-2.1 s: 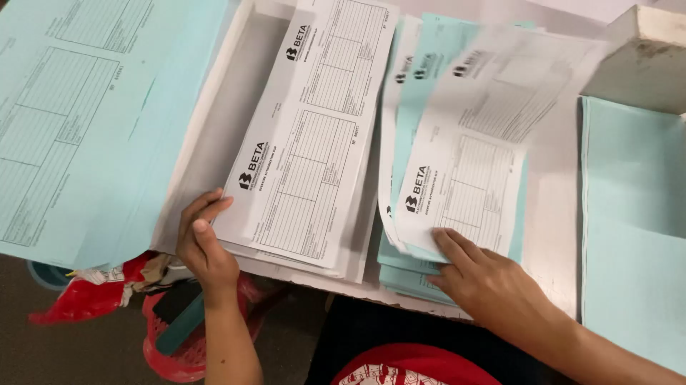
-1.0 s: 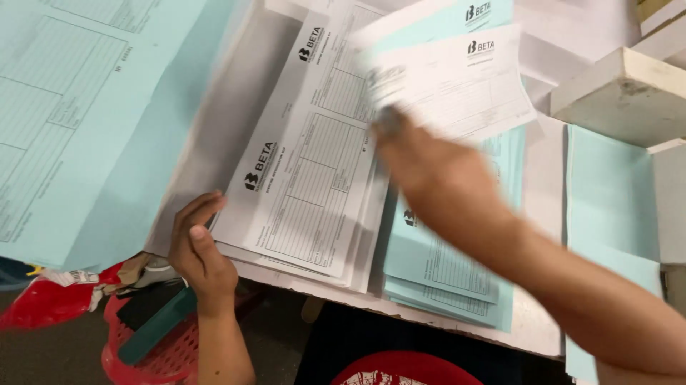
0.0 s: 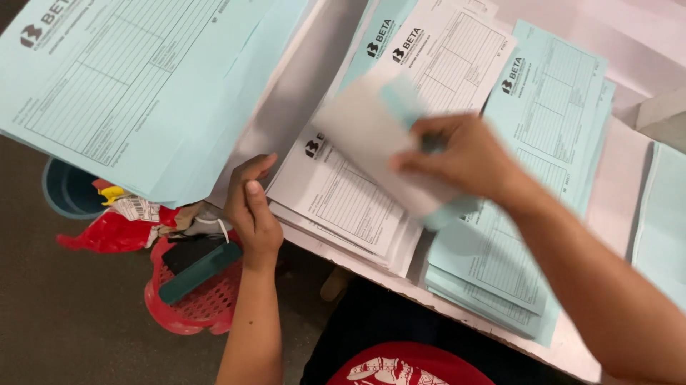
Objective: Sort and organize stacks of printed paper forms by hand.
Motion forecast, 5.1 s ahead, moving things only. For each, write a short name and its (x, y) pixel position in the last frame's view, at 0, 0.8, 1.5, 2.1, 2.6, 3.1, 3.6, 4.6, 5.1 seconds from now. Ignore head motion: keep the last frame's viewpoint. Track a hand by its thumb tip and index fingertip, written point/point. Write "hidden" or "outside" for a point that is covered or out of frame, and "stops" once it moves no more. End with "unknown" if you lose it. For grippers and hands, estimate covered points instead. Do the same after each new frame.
bundle of white and blue forms: (407, 112) (568, 170) (646, 122) (383, 97) (362, 112) (477, 72) (527, 152) (577, 158) (424, 99)
right hand: (399, 162)/(405, 150) (509, 302)/(503, 291) (685, 156)/outside (348, 223)/(353, 214) (338, 211)/(348, 205) (527, 78)/(537, 55) (483, 301)/(507, 297) (619, 209)/(653, 164) (359, 193)/(347, 167)

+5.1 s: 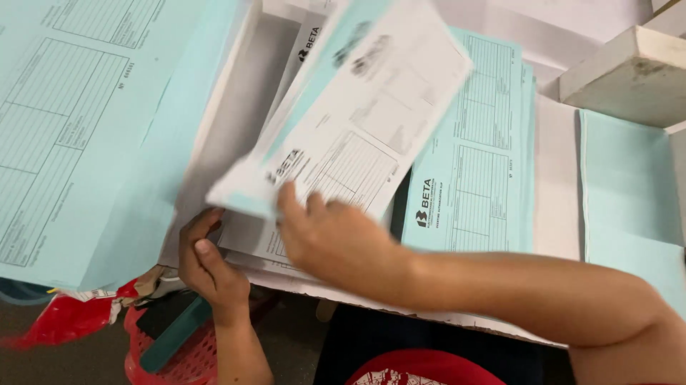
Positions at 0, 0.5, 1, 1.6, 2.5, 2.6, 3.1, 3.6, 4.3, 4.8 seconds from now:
bundle of white and blue forms: (354, 118) (321, 129) (332, 114) (339, 119) (449, 161) (449, 160) (502, 130) (389, 79) (348, 119) (367, 101)
left hand: (200, 241)/(217, 214) (194, 238)/(213, 211) (191, 230)/(213, 204) (185, 227)/(208, 204) (190, 235)/(214, 210) (192, 234)/(214, 209) (199, 228)/(223, 207) (199, 226)/(218, 209) (200, 222)/(221, 200) (191, 228)/(214, 202)
right hand: (313, 222)/(294, 198) (308, 267)/(306, 250) (283, 247)/(294, 237) (334, 173)/(338, 135) (467, 301)/(463, 290) (469, 299)/(460, 288) (573, 174)/(581, 129) (355, 172)/(348, 135) (299, 247)/(314, 240) (415, 114)/(411, 53)

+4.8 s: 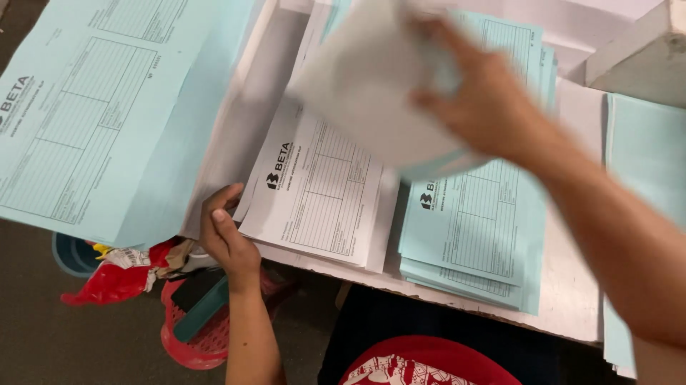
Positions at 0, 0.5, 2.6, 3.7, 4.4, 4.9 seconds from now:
bundle of white and blue forms: (375, 91) (478, 128) hidden (351, 107) (498, 143) (489, 150)
left hand: (217, 210)/(237, 188) (217, 206)/(237, 187) (218, 200)/(237, 179) (226, 198)/(239, 181) (228, 197)/(245, 184) (235, 197)/(251, 183)
right hand: (421, 102)/(417, 43) (465, 278)/(466, 265) unknown

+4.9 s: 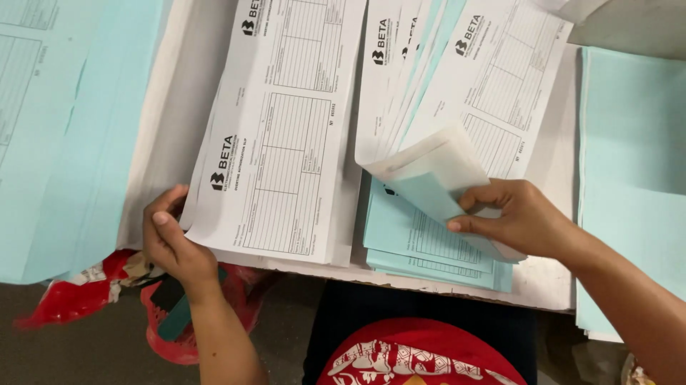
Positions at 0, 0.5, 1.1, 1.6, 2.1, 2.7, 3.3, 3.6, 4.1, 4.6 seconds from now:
bundle of white and blue forms: (456, 123) (431, 21) (284, 92) (287, 90) outside (440, 124) (446, 104) (448, 103) outside (269, 121)
left hand: (158, 212)/(182, 190) (150, 217)/(173, 192) (141, 211)/(168, 185) (149, 206)/(164, 187) (142, 203)/(154, 187) (146, 200)/(160, 185) (147, 200)/(162, 187) (151, 202)/(166, 184) (153, 205)/(167, 191) (154, 209)/(169, 195)
right hand: (456, 224)/(465, 222) (406, 34)/outside (267, 234)/(274, 225) (259, 196)/(278, 187) (437, 25)/outside (426, 266)/(430, 258) (431, 240)/(435, 228) (442, 235)/(447, 217) outside (254, 271)/(263, 249)

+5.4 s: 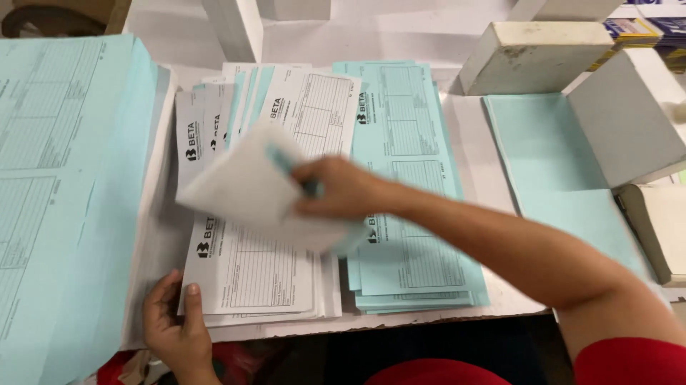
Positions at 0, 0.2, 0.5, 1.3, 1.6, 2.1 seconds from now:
bundle of white and blue forms: (273, 166) (324, 52) (349, 147) (392, 164) (389, 164) (391, 157)
right hand: (301, 206)/(294, 181) (369, 20)/outside (399, 231)/(380, 212) (420, 281)/(418, 264) (422, 292)/(412, 268) (416, 257)/(407, 249)

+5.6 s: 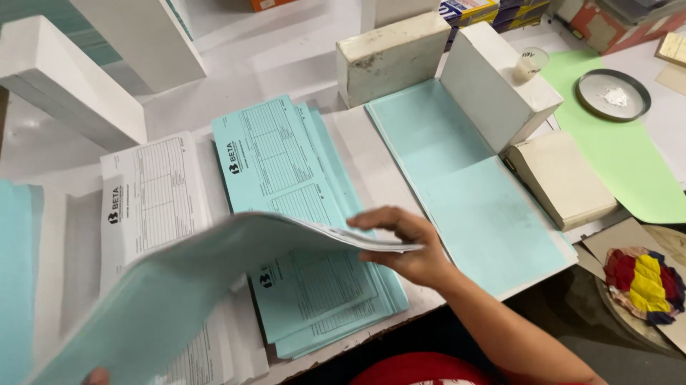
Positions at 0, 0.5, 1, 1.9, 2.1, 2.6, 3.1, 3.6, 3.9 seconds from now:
bundle of white and blue forms: (230, 251) (223, 248) (243, 257) (218, 238) (213, 263) (225, 287) (268, 290) (287, 252) (297, 244)
right hand: (365, 256)/(366, 224) (384, 249)/(392, 227) (385, 254)/(390, 234) (388, 230)/(379, 208) (379, 249)/(390, 195) (380, 252)/(377, 225) (409, 242)/(425, 238) (423, 230)/(422, 218) (444, 217)/(437, 195)

